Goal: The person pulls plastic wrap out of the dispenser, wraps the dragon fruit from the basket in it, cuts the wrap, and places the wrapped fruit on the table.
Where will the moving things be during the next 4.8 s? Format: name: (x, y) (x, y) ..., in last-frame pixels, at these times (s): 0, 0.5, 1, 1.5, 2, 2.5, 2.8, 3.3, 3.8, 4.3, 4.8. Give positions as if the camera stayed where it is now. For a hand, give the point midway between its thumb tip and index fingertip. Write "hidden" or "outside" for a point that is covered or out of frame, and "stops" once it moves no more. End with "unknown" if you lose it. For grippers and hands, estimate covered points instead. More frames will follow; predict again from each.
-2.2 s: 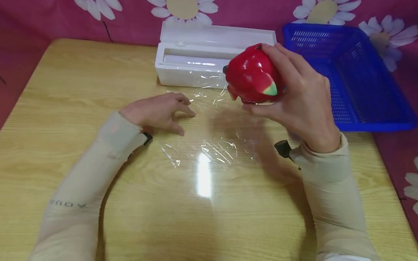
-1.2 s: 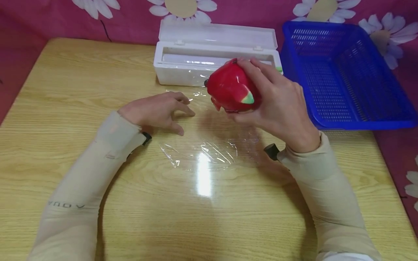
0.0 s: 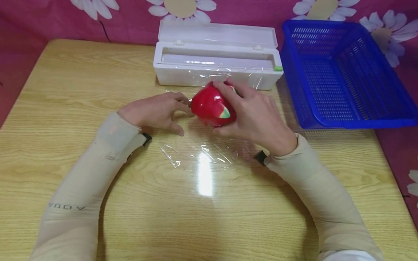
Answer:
red and green dragon fruit: (216, 104) (211, 110) stops
left hand: (193, 125) (192, 125) (192, 124) (192, 124) (192, 125) (192, 124) (192, 124) (191, 123) (188, 116) (176, 122) (184, 151)
right hand: (215, 108) (210, 114) (208, 117) (206, 119) (205, 117) (208, 117) (214, 113) (228, 107) (233, 102) (240, 108) (237, 134)

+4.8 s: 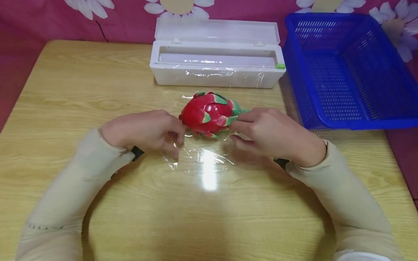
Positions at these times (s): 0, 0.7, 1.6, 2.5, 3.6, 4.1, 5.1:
clear plastic wrap sheet: (208, 136) (208, 136) (209, 135) (210, 133) (212, 127) (213, 122) (213, 116)
left hand: (182, 153) (180, 160) (182, 169) (177, 159) (183, 150) (177, 142) (174, 130)
right hand: (236, 136) (236, 161) (248, 162) (248, 157) (260, 147) (264, 141) (263, 130)

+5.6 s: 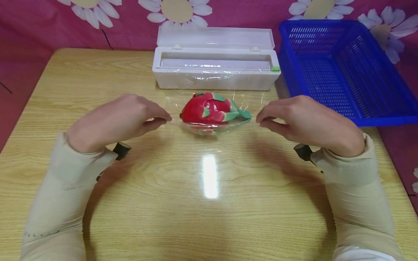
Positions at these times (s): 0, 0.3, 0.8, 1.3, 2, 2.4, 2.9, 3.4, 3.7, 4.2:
left hand: (172, 128) (180, 133) (177, 135) (171, 132) (170, 131) (173, 128) (171, 119) (171, 113) (174, 114) (174, 109)
right hand: (261, 127) (260, 126) (262, 127) (263, 125) (262, 124) (262, 117) (261, 113) (258, 107) (256, 104) (254, 101)

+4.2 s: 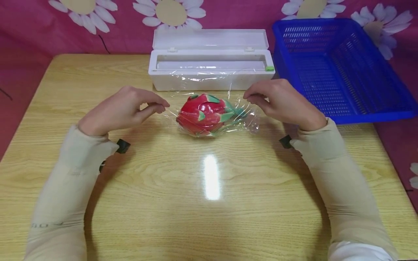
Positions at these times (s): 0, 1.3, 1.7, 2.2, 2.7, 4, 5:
left hand: (170, 111) (185, 106) (188, 107) (189, 107) (190, 101) (194, 115) (199, 114)
right hand: (249, 100) (232, 101) (230, 102) (231, 101) (229, 105) (223, 115) (223, 108)

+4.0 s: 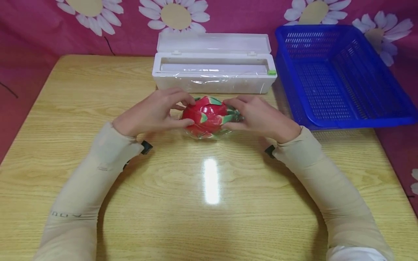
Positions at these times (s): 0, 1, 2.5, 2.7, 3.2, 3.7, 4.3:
left hand: (197, 116) (202, 115) (203, 117) (203, 117) (203, 119) stops

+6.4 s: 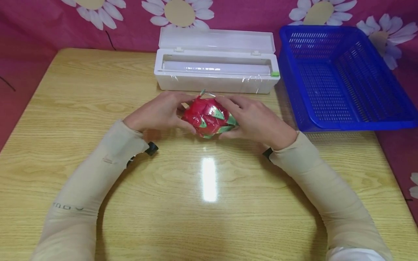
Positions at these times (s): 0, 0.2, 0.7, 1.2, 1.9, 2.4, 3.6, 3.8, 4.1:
left hand: (204, 116) (205, 115) (198, 109) (207, 111) (207, 106) (206, 108) (203, 117) (204, 119) (205, 121)
right hand: (218, 120) (218, 119) (221, 116) (221, 114) (224, 111) stops

